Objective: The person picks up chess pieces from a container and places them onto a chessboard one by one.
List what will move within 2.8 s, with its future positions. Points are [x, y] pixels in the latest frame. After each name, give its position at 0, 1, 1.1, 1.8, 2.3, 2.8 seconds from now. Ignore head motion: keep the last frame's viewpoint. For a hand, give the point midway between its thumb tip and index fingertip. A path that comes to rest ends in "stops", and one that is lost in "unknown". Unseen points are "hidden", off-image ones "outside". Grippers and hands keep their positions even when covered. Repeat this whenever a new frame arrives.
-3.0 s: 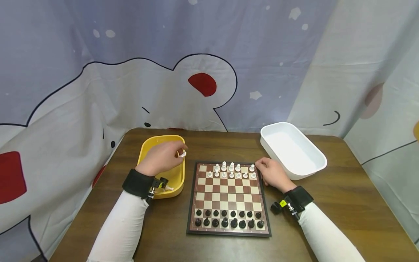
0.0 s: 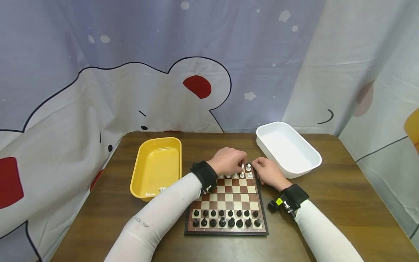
left hand: [240, 166] [241, 165] [241, 165] [233, 155] [212, 147] unknown

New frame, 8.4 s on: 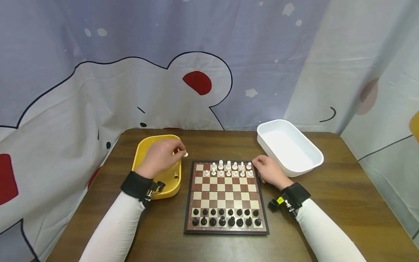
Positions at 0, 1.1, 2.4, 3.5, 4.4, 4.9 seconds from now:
white chess rook: [185, 154] [199, 164] stops
left hand: [183, 152] [196, 159] [195, 158] [176, 177] stops

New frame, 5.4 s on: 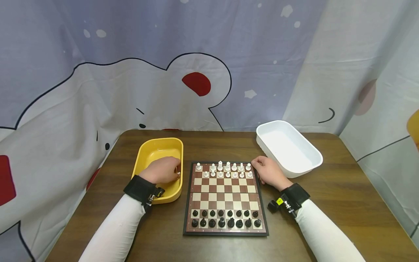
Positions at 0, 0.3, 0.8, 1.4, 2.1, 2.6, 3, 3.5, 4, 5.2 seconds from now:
white chess pawn: [178, 172] [178, 174] [177, 169] [178, 157] [195, 165] [199, 172] stops
left hand: [177, 173] [176, 174] [175, 169] [179, 159] [195, 165] [198, 172] [199, 173] [199, 172] [199, 171] [186, 160]

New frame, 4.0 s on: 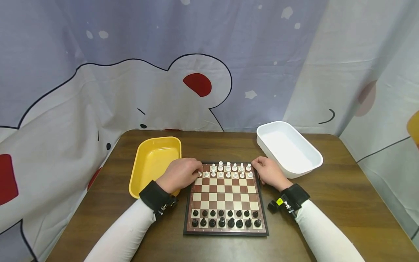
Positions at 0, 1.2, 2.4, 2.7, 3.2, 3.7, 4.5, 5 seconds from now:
left hand: [199, 171] [186, 160] [165, 175] [164, 180] [157, 186] [155, 186] [159, 182] [152, 182]

